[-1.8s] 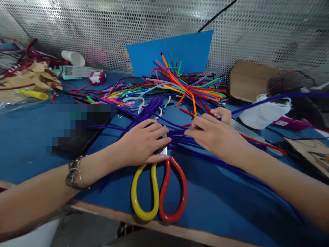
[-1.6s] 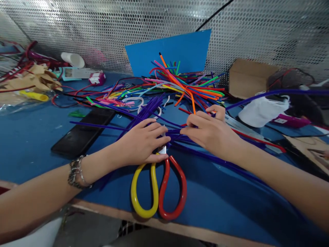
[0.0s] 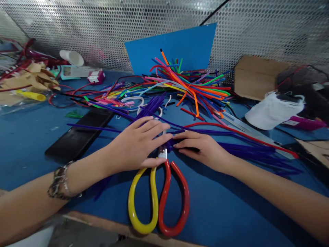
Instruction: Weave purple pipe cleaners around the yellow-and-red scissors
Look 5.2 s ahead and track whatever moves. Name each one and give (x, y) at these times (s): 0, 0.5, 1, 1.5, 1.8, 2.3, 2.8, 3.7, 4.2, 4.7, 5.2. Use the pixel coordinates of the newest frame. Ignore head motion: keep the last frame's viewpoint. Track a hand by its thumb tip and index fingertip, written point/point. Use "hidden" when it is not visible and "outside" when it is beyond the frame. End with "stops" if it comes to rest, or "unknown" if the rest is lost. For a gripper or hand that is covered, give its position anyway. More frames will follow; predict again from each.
purple pipe cleaner: (116, 130) (116, 130) (116, 130) (116, 130) (110, 129) (117, 131) (107, 148) (107, 146) (106, 143) (101, 144) (101, 144)
purple pipe cleaner: (129, 117) (129, 117) (129, 117) (129, 117) (129, 117) (123, 132) (105, 151) (106, 149) (105, 146) (102, 146) (102, 146)
left hand: (166, 155)/(168, 138) (155, 149)/(149, 152) (158, 162)/(154, 156) (158, 157)/(151, 161) (164, 156)/(161, 142) (166, 156)/(169, 146) (164, 160)/(169, 153) (168, 144)/(172, 145) (164, 148)/(169, 146) (159, 147)/(167, 148) (154, 144)/(167, 148)
right hand: (180, 149)/(174, 149) (180, 148)/(173, 150) (179, 147)/(173, 150) (179, 147)/(174, 150) (179, 147)/(174, 150) (179, 148)/(174, 150) (179, 147)/(173, 149) (180, 146)/(174, 151) (180, 147)/(174, 151) (181, 147)/(174, 150) (190, 143)/(180, 142)

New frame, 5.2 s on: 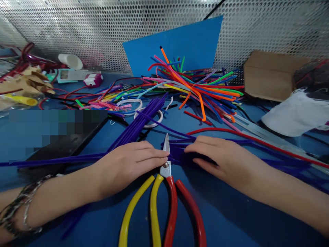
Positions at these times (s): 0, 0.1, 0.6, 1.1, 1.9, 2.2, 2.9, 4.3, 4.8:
purple pipe cleaner: hidden hidden hidden hidden hidden hidden hidden (258, 150) (266, 125)
left hand: (151, 159)/(167, 162) (151, 160)/(167, 163) (151, 161)/(166, 163) (151, 162)/(165, 163) (157, 166)/(167, 163) stops
right hand: (196, 155)/(184, 154) (197, 156)/(183, 158) (189, 159)/(182, 158) (189, 165)/(177, 168) (195, 158)/(172, 156) (195, 155)/(170, 159) (206, 152)/(193, 153) (198, 151)/(189, 153) (198, 146)/(192, 150)

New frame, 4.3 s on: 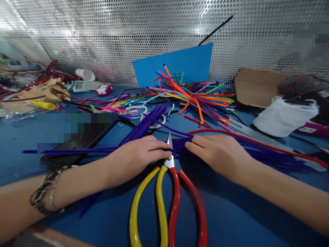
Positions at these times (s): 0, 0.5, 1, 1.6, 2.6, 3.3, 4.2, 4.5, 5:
purple pipe cleaner: (247, 142) (250, 121) (195, 55) (238, 175) (207, 202) (244, 67) (131, 58) (108, 100) (113, 140)
left hand: (161, 156)/(171, 157) (162, 157)/(171, 158) (162, 158)/(171, 159) (163, 158)/(171, 160) (161, 162)/(169, 160) (161, 163)/(170, 159) (162, 159)/(171, 159) (159, 159)/(170, 156) (159, 160)/(170, 157)
right hand: (198, 147)/(190, 150) (197, 139)/(192, 145) (179, 139)/(178, 140) (180, 148)/(172, 150) (180, 158)/(174, 167) (173, 148)/(169, 149) (170, 148)/(173, 148) (169, 147)/(171, 149) (171, 149)/(170, 147)

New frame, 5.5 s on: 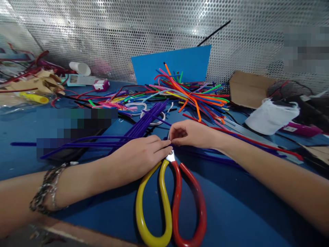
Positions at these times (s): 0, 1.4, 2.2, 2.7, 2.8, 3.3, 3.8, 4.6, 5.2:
purple pipe cleaner: hidden (205, 96) (192, 67) (168, 75) (167, 99) (150, 75) (135, 111) (119, 136) (121, 135)
right hand: (173, 143)/(172, 143) (194, 129)/(185, 132) (179, 137)/(174, 139) (175, 137)/(176, 132) (175, 138)/(175, 132) (174, 139)/(173, 139) (173, 141)/(172, 140) (173, 140)/(171, 143) (178, 143)/(170, 147)

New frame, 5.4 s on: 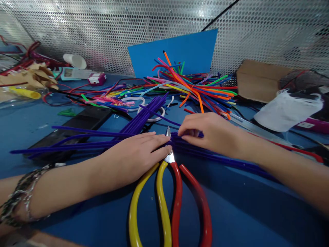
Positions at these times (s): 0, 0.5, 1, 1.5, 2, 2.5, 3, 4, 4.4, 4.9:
left hand: (159, 152)/(170, 151) (159, 151)/(169, 151) (160, 152)/(170, 152) (160, 152)/(169, 152) (161, 152)/(170, 152) (160, 151)/(170, 152) (161, 152)/(170, 152) (159, 151)/(169, 152) (157, 144)/(169, 149) (157, 144)/(169, 149)
right hand: (183, 137)/(178, 142) (187, 137)/(185, 141) (188, 140)/(187, 144) (185, 139)/(183, 142) (187, 147)/(185, 150) (188, 150)/(189, 153) (186, 132)/(183, 133) (185, 136)/(180, 136) (186, 136)/(182, 138) (188, 131)/(183, 133)

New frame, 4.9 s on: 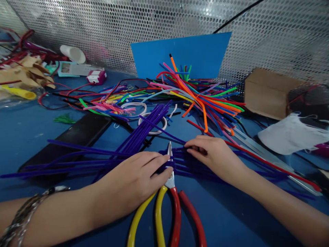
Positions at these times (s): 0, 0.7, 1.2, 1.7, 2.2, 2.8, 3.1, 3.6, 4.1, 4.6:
purple pipe cleaner: hidden hidden (230, 152) (229, 145) (234, 108) (137, 128) (141, 115) (155, 114) (154, 123) (137, 118)
right hand: (189, 149)/(185, 151) (189, 151)/(187, 154) (201, 154)/(198, 154) (205, 147)/(199, 151) (218, 132)/(210, 135) (134, 137)/(136, 143) (151, 135)/(135, 124) (175, 153)/(170, 153) (174, 151)/(165, 149) (170, 151)/(164, 153)

